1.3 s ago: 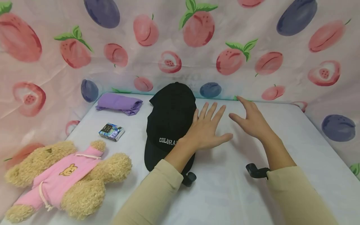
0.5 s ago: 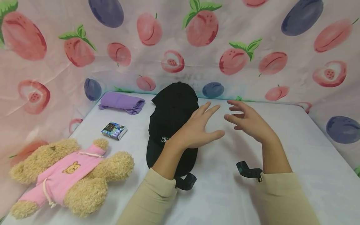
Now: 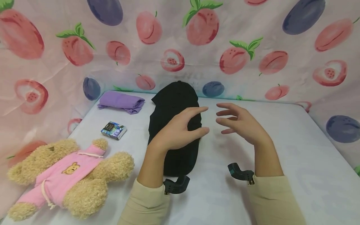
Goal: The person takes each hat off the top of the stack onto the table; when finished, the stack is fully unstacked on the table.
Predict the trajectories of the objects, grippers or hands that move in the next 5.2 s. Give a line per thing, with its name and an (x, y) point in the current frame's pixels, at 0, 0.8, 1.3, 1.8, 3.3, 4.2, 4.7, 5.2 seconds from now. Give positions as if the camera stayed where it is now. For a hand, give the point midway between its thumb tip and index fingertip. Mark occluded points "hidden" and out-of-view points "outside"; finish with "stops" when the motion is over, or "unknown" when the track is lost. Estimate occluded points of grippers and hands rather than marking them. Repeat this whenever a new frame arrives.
black cap with white COLORADO lettering: (173, 126) (173, 126) (173, 126) (175, 129) (178, 124) (190, 122) (198, 118) (202, 116)
left hand: (208, 119) (176, 121) (163, 115) (165, 123) (166, 119) (175, 116) (181, 113) (184, 111)
right hand: (217, 112) (205, 118) (201, 120) (197, 126) (196, 123) (209, 114) (216, 111) (220, 110)

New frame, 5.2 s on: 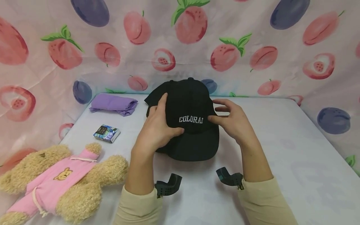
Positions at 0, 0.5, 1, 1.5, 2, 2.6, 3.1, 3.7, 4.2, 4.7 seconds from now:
black cap with white COLORADO lettering: (191, 116) (198, 114) (208, 109) (215, 107) (223, 105) (230, 109) (237, 111) (244, 114) (248, 116) (248, 117)
left hand: (176, 110) (182, 111) (192, 106) (200, 103) (208, 101) (217, 104) (223, 107) (231, 111) (234, 113) unknown
right hand: (212, 108) (217, 109) (226, 105) (233, 103) (241, 102) (248, 105) (253, 106) (260, 109) (263, 110) (260, 113)

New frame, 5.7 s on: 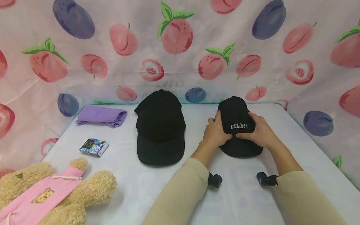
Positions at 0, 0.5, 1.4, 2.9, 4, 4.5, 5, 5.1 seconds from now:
black cap with white COLORADO lettering: (238, 124) (239, 124) (245, 121) (259, 119) (263, 117) (265, 116) stops
left hand: (226, 122) (225, 124) (223, 132) (217, 148) (204, 143) (187, 135) (170, 126) (168, 125)
right hand: (243, 123) (245, 121) (254, 118) (269, 117) (274, 115) (277, 114) stops

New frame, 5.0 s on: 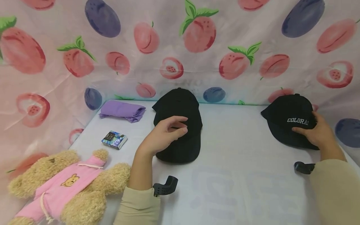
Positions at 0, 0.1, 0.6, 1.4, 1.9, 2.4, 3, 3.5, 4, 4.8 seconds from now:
left hand: (188, 125) (186, 124) (175, 119) (164, 114) (165, 121) (165, 125) stops
right hand: (305, 118) (306, 118) (306, 118) (308, 120) (309, 119) (309, 119) (313, 118) (309, 113) (290, 106) (263, 107)

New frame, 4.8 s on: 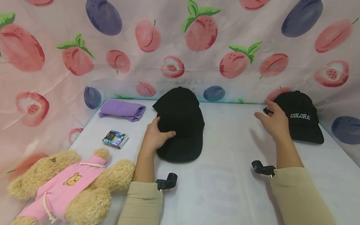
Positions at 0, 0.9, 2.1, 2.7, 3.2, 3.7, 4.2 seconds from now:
right hand: (263, 105) (240, 109) (215, 115) (203, 120) (198, 123) stops

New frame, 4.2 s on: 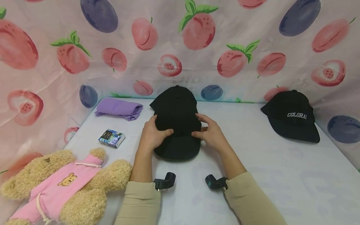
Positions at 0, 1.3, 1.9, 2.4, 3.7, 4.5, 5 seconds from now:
plain black cap: (178, 122) (183, 116) (190, 114) (196, 113) (210, 112) (219, 111) (223, 112)
left hand: (165, 122) (169, 113) (175, 111) (181, 110) (196, 110) (205, 107) (209, 110)
right hand: (194, 123) (201, 114) (208, 111) (215, 110) (230, 109) unknown

